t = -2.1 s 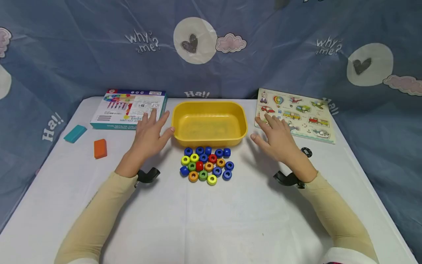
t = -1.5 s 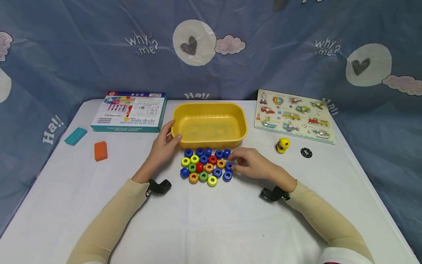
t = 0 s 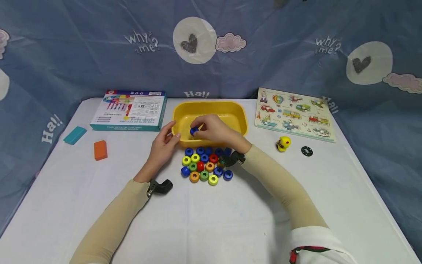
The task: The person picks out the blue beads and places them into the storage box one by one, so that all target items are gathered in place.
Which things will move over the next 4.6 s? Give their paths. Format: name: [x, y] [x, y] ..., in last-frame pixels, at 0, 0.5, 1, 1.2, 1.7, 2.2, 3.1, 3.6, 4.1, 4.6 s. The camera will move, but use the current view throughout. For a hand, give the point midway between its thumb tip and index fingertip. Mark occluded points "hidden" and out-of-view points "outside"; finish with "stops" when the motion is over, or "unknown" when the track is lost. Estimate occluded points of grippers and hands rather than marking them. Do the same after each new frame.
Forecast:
blue bead: [194, 131] [182, 135] stops
blue bead: [228, 152] [228, 152] [228, 152] [228, 152] [227, 152] [230, 156] [203, 128] [192, 133] [188, 132] [188, 132]
right hand: [187, 132] [179, 133] [208, 131] [224, 137] [224, 154] [223, 158] [199, 130] [189, 134] [205, 132] [225, 168]

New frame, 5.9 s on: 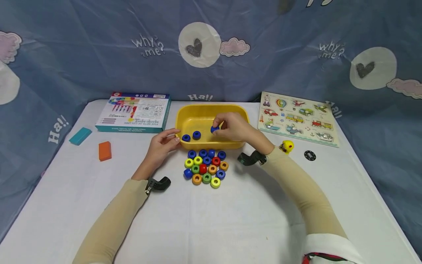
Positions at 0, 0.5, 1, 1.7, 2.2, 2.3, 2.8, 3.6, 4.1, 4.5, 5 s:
blue bead: [214, 130] [197, 135] stops
blue bead: [188, 174] [188, 174] [188, 174] [188, 174] [188, 174] [188, 175] [190, 163] [209, 139] [207, 142] [206, 139] [205, 138]
right hand: [210, 132] [192, 136] [190, 133] [180, 175] [180, 178] [180, 178] [183, 165] [208, 140] [207, 141] [205, 139] [204, 136]

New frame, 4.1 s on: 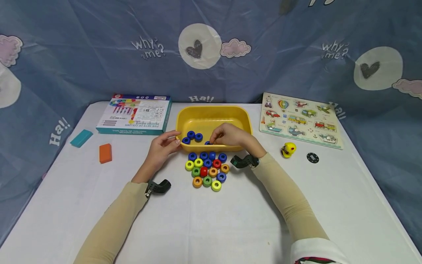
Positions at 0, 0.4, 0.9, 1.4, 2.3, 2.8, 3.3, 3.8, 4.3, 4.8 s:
blue bead: [222, 157] [222, 157] [222, 157] [222, 158] [228, 160] [226, 148] [213, 131] [211, 135] stops
right hand: [208, 143] [205, 141] [205, 138] [215, 154] [224, 164] [219, 151] [207, 132] [206, 134] [202, 131] [210, 158]

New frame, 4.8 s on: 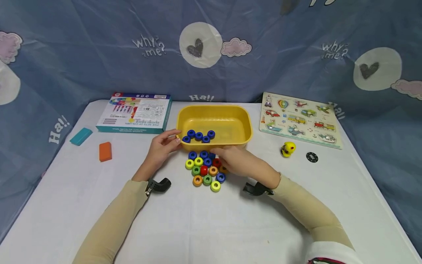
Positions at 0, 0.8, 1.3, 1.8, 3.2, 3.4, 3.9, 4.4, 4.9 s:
blue bead: [212, 155] [214, 155] [216, 155] [222, 126] [217, 135] stops
blue bead: [220, 177] [220, 177] [220, 177] [220, 177] [220, 177] [220, 177] [221, 176] [221, 176] [227, 135]
right hand: [210, 157] [211, 158] [209, 155] [216, 128] [214, 153] [216, 176] [216, 179] [217, 178] [222, 137]

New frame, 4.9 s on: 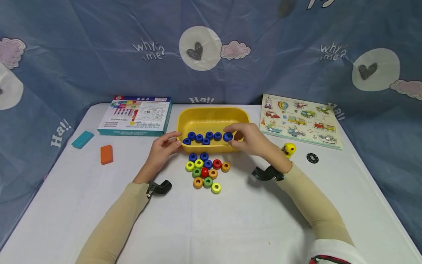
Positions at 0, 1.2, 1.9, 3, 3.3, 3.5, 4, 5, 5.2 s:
blue bead: [228, 136] [220, 130] stops
blue bead: [204, 157] [204, 157] [204, 157] [211, 158] [219, 133] [227, 127] [226, 132] stops
right hand: [222, 138] [216, 125] [201, 159] [205, 161] [210, 135] [218, 128] [220, 133] [195, 157] [190, 162]

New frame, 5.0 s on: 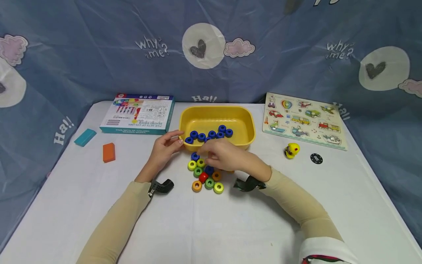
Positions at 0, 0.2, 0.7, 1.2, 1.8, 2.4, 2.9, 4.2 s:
blue bead: [195, 156] [195, 156] [199, 159] [200, 158] [208, 161] [230, 119] [229, 127] [229, 127]
right hand: [198, 157] [192, 161] [198, 161] [199, 159] [203, 163] [224, 120] [225, 124] [202, 174]

